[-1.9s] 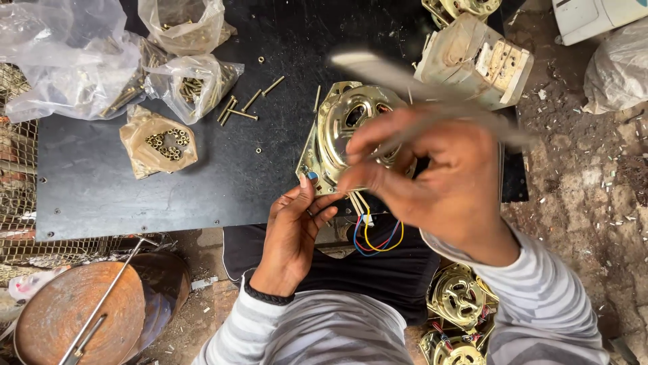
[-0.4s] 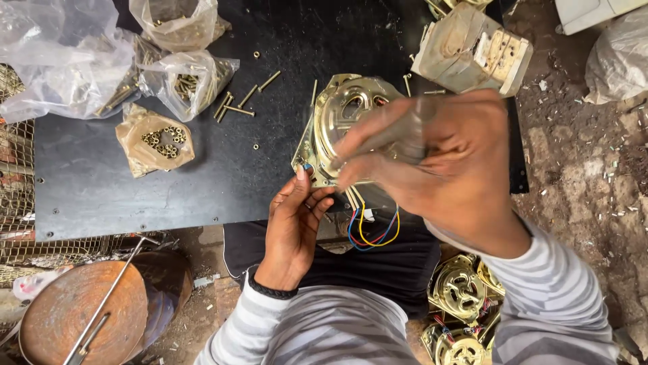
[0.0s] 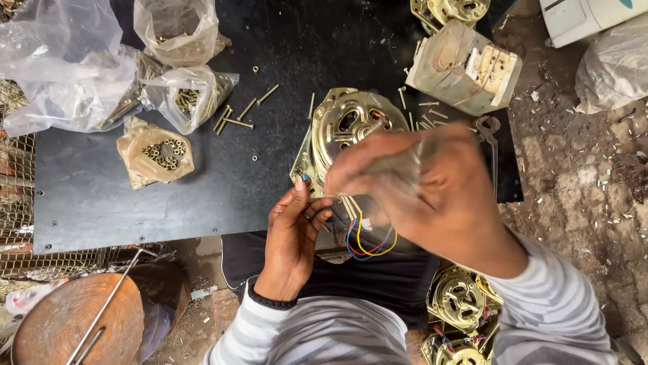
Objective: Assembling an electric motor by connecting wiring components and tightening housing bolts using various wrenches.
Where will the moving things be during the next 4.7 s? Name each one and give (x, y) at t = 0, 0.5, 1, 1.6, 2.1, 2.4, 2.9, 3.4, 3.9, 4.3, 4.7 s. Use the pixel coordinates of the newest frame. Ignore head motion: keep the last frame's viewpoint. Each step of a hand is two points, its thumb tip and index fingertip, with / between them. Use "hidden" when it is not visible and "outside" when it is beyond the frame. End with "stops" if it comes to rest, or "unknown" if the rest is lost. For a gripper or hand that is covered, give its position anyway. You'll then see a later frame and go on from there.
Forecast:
gold and black electric motor with wires: (352, 139) (355, 136) (359, 141) (355, 43) (349, 44) (354, 141) (350, 172) (360, 162) (357, 162) (361, 159) (360, 157)
T-handle socket wrench: (395, 165) (393, 162) (429, 217) (387, 117) (382, 123) (448, 188) (409, 197) (448, 175) (456, 237) (432, 228) (428, 229)
left hand: (298, 185)/(314, 183) (298, 182)/(315, 183) (298, 157)/(319, 149) (294, 41)/(307, 42) unknown
right hand: (347, 172)/(338, 167) (346, 172)/(331, 172) (397, 200)/(410, 180) (397, 95)/(396, 87) (384, 81)/(384, 79) (406, 156)/(406, 156) (384, 177)/(376, 168) (459, 181)/(468, 175) (573, 269)/(544, 295) (529, 257)/(502, 269) (479, 275)/(473, 247)

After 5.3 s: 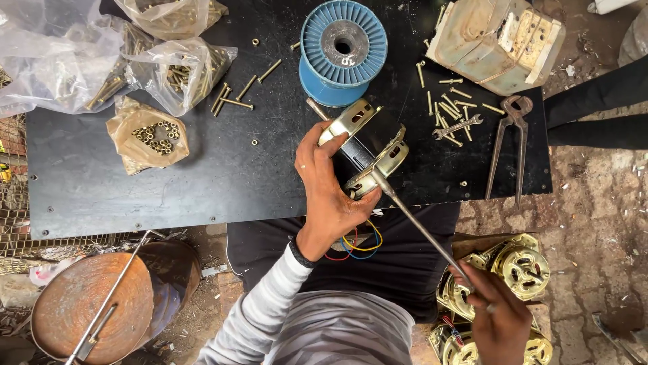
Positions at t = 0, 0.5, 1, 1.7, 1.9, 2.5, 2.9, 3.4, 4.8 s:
gold and black electric motor with wires: (363, 147) (364, 146) (365, 146) (366, 141) (347, 136) (359, 142) (365, 138) (355, 122) (367, 134)
T-handle socket wrench: (421, 229) (429, 224) (421, 220) (428, 219) (409, 215) (413, 219) (423, 219) (425, 190) (410, 221)
left hand: (380, 181)/(342, 133) (379, 184)/(345, 135) (381, 183)/(345, 135) (379, 172)/(345, 125) (365, 165)/(321, 120) (374, 171)/(339, 125) (383, 166)/(345, 124) (370, 152)/(329, 106) (380, 167)/(351, 123)
right hand: (473, 286)/(468, 263) (501, 272)/(489, 254) (456, 262)/(463, 248) (445, 282)/(466, 253) (434, 277)/(435, 266) (450, 253)/(445, 248) (463, 307)/(462, 311) (506, 237)/(454, 233) (433, 253)/(432, 251)

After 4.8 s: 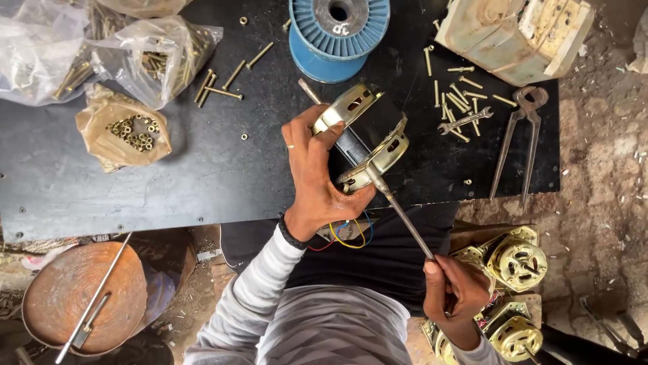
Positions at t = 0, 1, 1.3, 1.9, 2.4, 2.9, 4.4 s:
gold and black electric motor with wires: (361, 136) (350, 153) (356, 143) (333, 150) (351, 160) (351, 159) (355, 146)
T-handle socket wrench: (407, 222) (477, 216) (462, 220) (454, 222) (404, 237) (412, 247) (412, 230)
left hand: (376, 171)/(343, 125) (400, 162)/(352, 119) (382, 147)/(362, 111) (347, 184)/(286, 132) (377, 190)/(313, 165) (379, 194)/(315, 170) (380, 177)/(318, 143)
right hand: (430, 258)/(429, 254) (478, 268)/(472, 265) (460, 261)/(451, 263) (460, 264)/(453, 251) (434, 270)/(434, 254) (462, 273)/(451, 250) (445, 255)/(452, 237)

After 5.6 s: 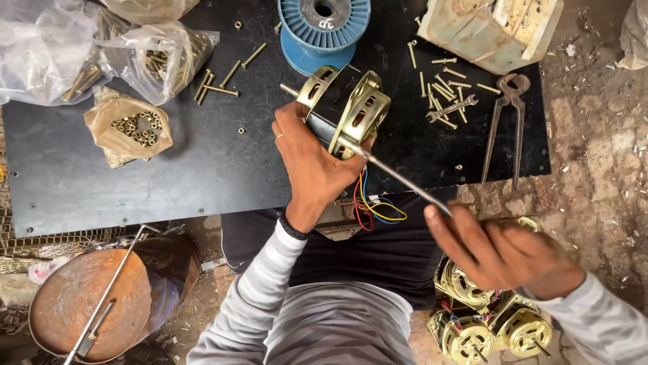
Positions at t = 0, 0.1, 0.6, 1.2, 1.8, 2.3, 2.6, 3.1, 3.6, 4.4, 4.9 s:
gold and black electric motor with wires: (342, 111) (340, 117) (346, 125) (347, 124) (349, 130) (355, 124) (350, 121) stops
T-handle socket wrench: (410, 185) (407, 197) (401, 213) (402, 218) (411, 222) (434, 180) (436, 190) (426, 186) (432, 178) (435, 177) (451, 172)
left hand: (368, 141)/(307, 104) (366, 146)/(307, 110) (367, 159)/(312, 122) (369, 167)/(316, 123) (369, 167)/(312, 122) (374, 157)/(379, 75) (366, 157)/(377, 98) (368, 159)/(372, 103) (369, 155)/(375, 101) (371, 157)/(385, 106) (368, 159)/(381, 109)
right hand: (452, 230)/(443, 206) (441, 245)/(445, 215) (440, 241)/(438, 236) (437, 240)/(432, 254) (451, 260)/(439, 260) (464, 220)/(460, 206) (472, 232)/(459, 205) (465, 231)/(467, 198) (482, 220)/(487, 215) (489, 216)/(473, 197) (466, 224)/(499, 194)

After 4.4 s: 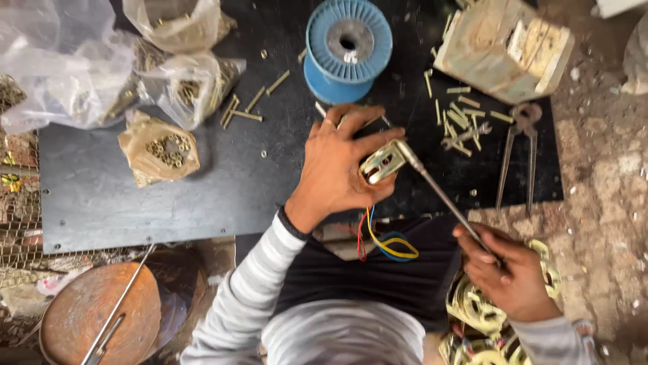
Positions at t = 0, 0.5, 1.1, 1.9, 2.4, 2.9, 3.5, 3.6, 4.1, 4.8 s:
gold and black electric motor with wires: (364, 148) (366, 148) (366, 146) (365, 147) (367, 148) (364, 143) (365, 146) (368, 143) (369, 146) (365, 164)
T-handle socket wrench: (446, 200) (461, 196) (448, 195) (447, 199) (447, 203) (466, 187) (447, 192) (448, 194) (443, 203) (477, 234)
left hand: (386, 179)/(401, 133) (384, 181)/(397, 135) (386, 180)/(400, 136) (384, 179)/(401, 130) (390, 175)/(400, 130) (400, 145)/(387, 124) (393, 165)/(399, 131) (393, 169)/(400, 128) (394, 175)/(399, 132) (395, 186)/(385, 150)
right hand: (498, 240)/(482, 221) (475, 246)/(508, 219) (482, 239)/(466, 219) (491, 245)/(483, 228) (475, 248)/(470, 237) (502, 229)/(483, 223) (479, 233)/(513, 225) (480, 238)/(508, 233) (474, 242)/(482, 235) (489, 276)/(493, 270)

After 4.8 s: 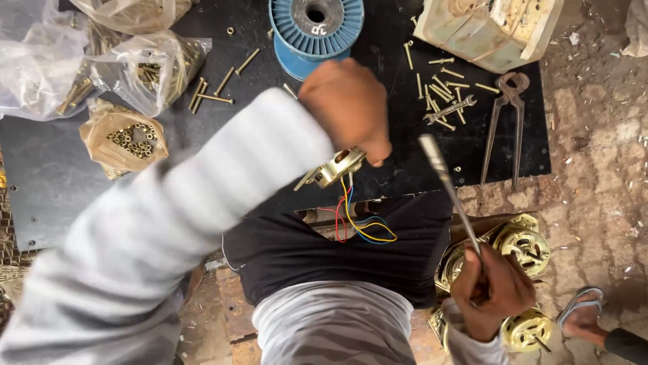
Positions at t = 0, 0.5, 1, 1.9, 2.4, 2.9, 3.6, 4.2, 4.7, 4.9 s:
gold and black electric motor with wires: (336, 144) (318, 135) (326, 145) (316, 150) (318, 148) (320, 147) (316, 144) (315, 126) (324, 158) (317, 140)
T-handle socket wrench: (459, 208) (440, 223) (418, 211) (399, 203) (404, 207) (404, 207) (406, 191) (407, 171) (406, 206) (415, 191)
left hand: (368, 165)/(357, 128) (342, 153)/(328, 100) (348, 177)/(313, 109) (348, 166)/(314, 114) (349, 165)/(315, 111) (349, 165)/(315, 107) (345, 159)/(312, 100) (344, 150)/(305, 86) (351, 183)/(325, 122) (348, 157)/(315, 101)
right hand: (472, 250)/(476, 243) (450, 252)/(453, 246) (442, 246)/(448, 233) (436, 250)/(463, 223) (482, 257)/(436, 220) (433, 272)/(464, 221) (454, 231)/(448, 211) (440, 218)/(432, 200) (443, 237)/(453, 221) (458, 234)/(458, 227)

